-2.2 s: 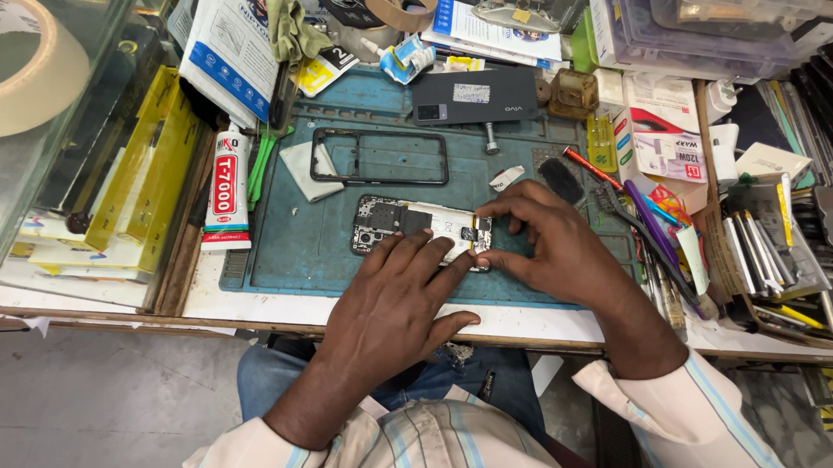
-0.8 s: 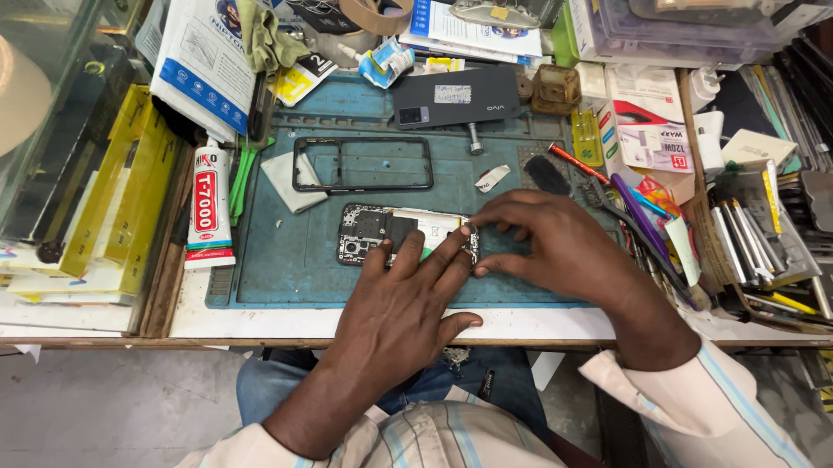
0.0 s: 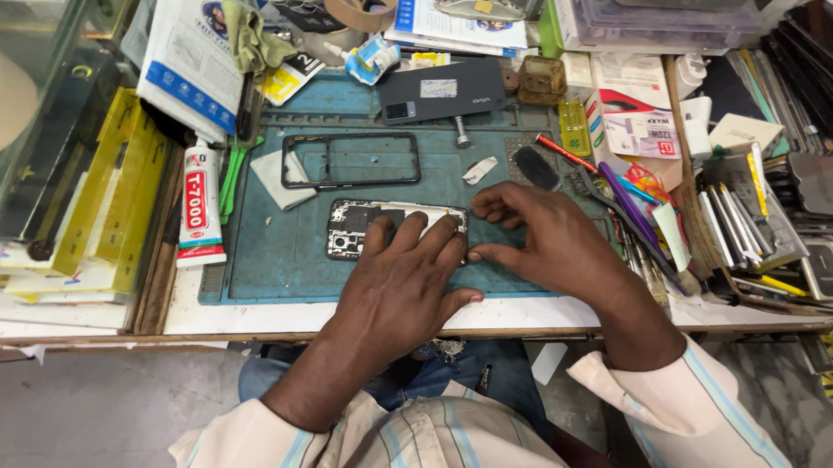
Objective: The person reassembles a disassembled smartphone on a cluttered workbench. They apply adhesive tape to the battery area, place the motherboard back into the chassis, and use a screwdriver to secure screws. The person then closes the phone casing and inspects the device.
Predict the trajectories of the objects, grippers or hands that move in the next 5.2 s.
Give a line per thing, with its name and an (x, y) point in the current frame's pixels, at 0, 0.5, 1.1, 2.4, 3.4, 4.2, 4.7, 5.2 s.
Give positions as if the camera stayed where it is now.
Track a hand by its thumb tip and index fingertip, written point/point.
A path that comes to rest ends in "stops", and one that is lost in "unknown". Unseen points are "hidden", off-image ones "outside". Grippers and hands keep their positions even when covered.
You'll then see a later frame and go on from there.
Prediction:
black cleaning brush: (631, 224) (631, 224) (631, 224) hidden (627, 233) (693, 238) (706, 253) hidden
left hand: (478, 301)/(458, 243) (462, 256)/(458, 243) (455, 265)/(459, 237) (454, 268)/(457, 241) (450, 275)/(455, 243) stops
right hand: (477, 257)/(479, 207) (499, 254)/(497, 234) (538, 260)/(540, 247) (514, 231)/(513, 214) (669, 273)/(681, 247) (701, 270)/(708, 252) (705, 280)/(715, 260) (599, 186)/(600, 175)

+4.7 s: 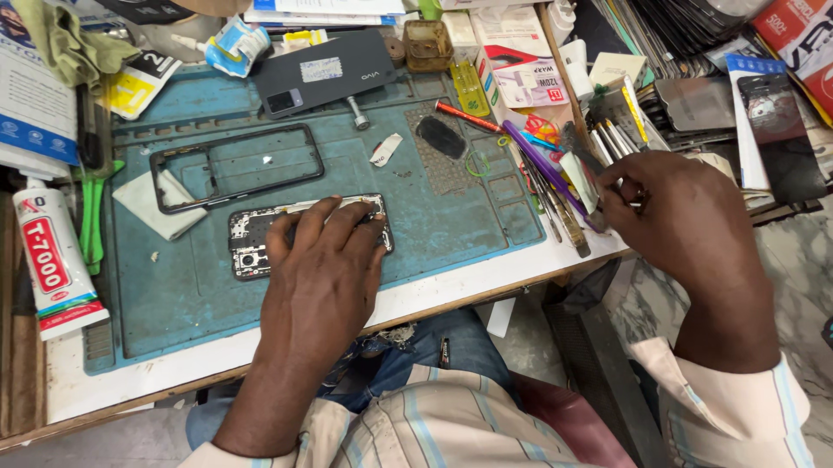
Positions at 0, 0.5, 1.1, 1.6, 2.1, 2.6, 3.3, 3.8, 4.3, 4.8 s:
grey precision screwdriver: (354, 108) (354, 108) (354, 108) (369, 109) (411, 33) (487, 75) (472, 123) (470, 124) (461, 131) (433, 140)
black cleaning brush: (603, 175) hidden hidden hidden hidden hidden (563, 155) stops
right hand: (606, 199)/(610, 180) (501, 133)/(500, 123) (425, 117)/(392, 98) (382, 119)/(363, 105) (435, 1)/outside (475, 83)/(527, 1) (455, 136)/(481, 81) (453, 139)/(477, 84) (449, 139)/(474, 83) (424, 157)/(442, 93)

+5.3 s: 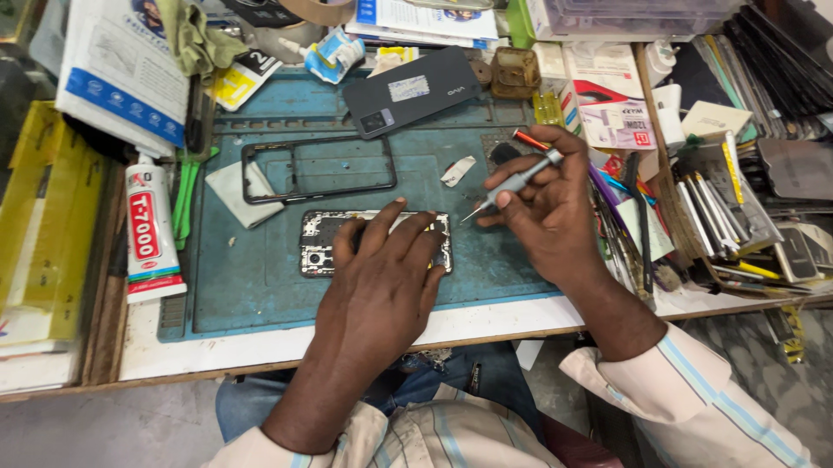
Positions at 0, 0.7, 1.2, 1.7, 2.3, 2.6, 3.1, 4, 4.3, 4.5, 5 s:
black phone frame: (319, 168) (319, 168) (319, 168) (319, 168) (319, 168) (319, 168) (319, 168) (324, 175) (328, 173) (371, 197) (391, 252)
grey precision screwdriver: (515, 182) (527, 158) (512, 146) (520, 141) (473, 213) (469, 219) (496, 205) (533, 248) (533, 255) hidden hidden
left hand: (439, 270)/(436, 234) (411, 264)/(420, 218) (405, 259)/(407, 220) (439, 278)/(437, 247) (442, 272)/(432, 243) (442, 271)/(429, 244) (443, 274)/(434, 247) (284, 214)/(282, 205) (284, 220)/(281, 205) (310, 256)/(312, 241) (329, 294)/(330, 279)
right hand: (499, 194)/(535, 132) (510, 174)/(540, 111) (490, 163)/(493, 147) (505, 149)/(506, 141) (464, 222)/(460, 211) (468, 231)/(454, 215) (480, 215)/(466, 198) (527, 264)/(523, 239) (513, 257)/(510, 226) (484, 257)/(488, 188) (440, 301)/(428, 206)

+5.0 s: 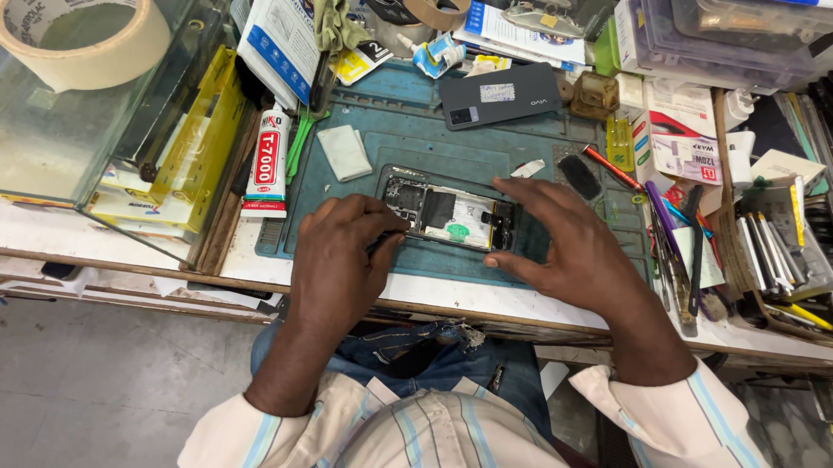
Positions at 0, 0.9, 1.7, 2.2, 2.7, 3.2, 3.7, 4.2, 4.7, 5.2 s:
left hand: (397, 240)/(401, 227) (390, 234)/(383, 198) (401, 227)/(375, 166) (408, 211)/(382, 183) (410, 217)/(388, 185) (409, 219)/(397, 163) (408, 220)/(400, 161) (403, 207)/(406, 166) (410, 235)/(412, 156) (410, 237)/(411, 165)
right hand: (489, 268)/(498, 180) (487, 270)/(490, 177) (482, 263)/(479, 175) (485, 264)/(480, 177) (485, 264)/(480, 178) (486, 266)/(481, 181) stops

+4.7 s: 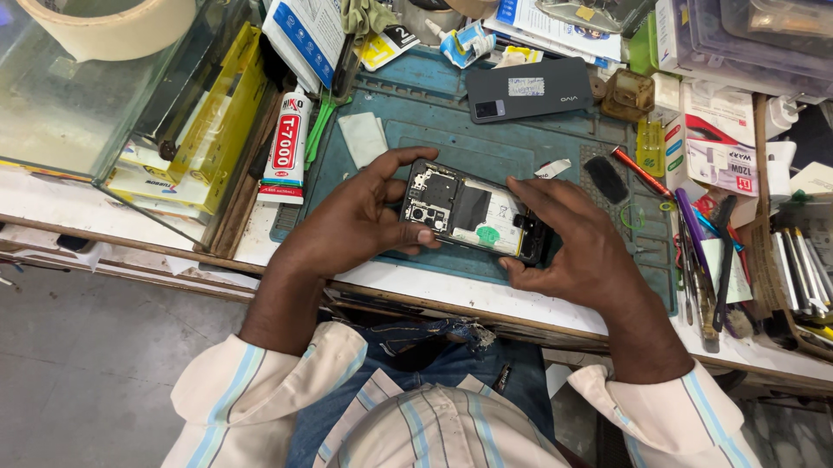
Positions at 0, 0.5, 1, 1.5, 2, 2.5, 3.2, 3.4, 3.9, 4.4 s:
opened smartphone body: (472, 212) (468, 212) (468, 216) (469, 222) (475, 230) (473, 239) (468, 242) (462, 237) (463, 225) (483, 246)
black phone frame: (475, 212) (469, 212) (469, 216) (469, 222) (475, 228) (473, 235) (468, 238) (463, 233) (463, 223) (483, 248)
left hand: (426, 233)/(432, 151) (425, 234)/(430, 159) (428, 243)/(432, 160) (426, 246)/(424, 173) (454, 203)/(446, 199) (427, 219)/(433, 205) (414, 234)/(429, 222) (414, 232)/(429, 220) (415, 206)/(431, 181) (450, 263)/(456, 223)
right hand: (507, 267)/(508, 180) (503, 280)/(507, 182) (509, 281)/(510, 186) (511, 278)/(513, 192) (513, 275)/(516, 203) (544, 263)/(539, 236) (485, 261)/(488, 230) (476, 240)/(476, 227) (480, 225)/(478, 205) (492, 211)/(464, 218)

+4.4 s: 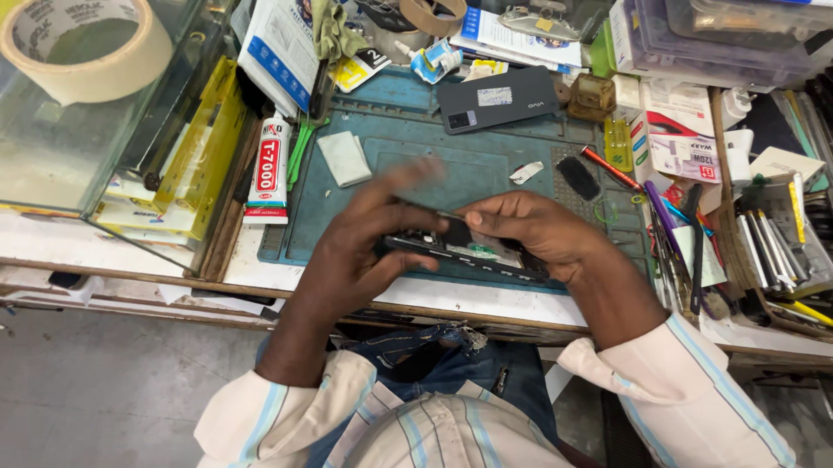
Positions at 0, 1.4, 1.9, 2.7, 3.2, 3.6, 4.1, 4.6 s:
opened smartphone body: (465, 248) (448, 236) (444, 234) (450, 234) (447, 234) (448, 233) (469, 227) (499, 239)
black phone frame: (465, 251) (448, 232) (443, 230) (450, 230) (447, 230) (448, 228) (469, 226) (499, 239)
left hand: (432, 267)/(434, 227) (421, 240)/(427, 223) (422, 237)/(425, 226) (419, 237)/(421, 224) (419, 234)/(421, 222) (408, 232)/(418, 218) (420, 238)/(441, 216) (478, 256)/(491, 230)
right hand: (471, 215)/(446, 224) (460, 244)/(450, 219) (441, 240)/(442, 220) (495, 250)/(489, 205) (506, 251)/(495, 211) (513, 247)/(499, 222) (508, 250)/(505, 206) (497, 252)/(499, 205)

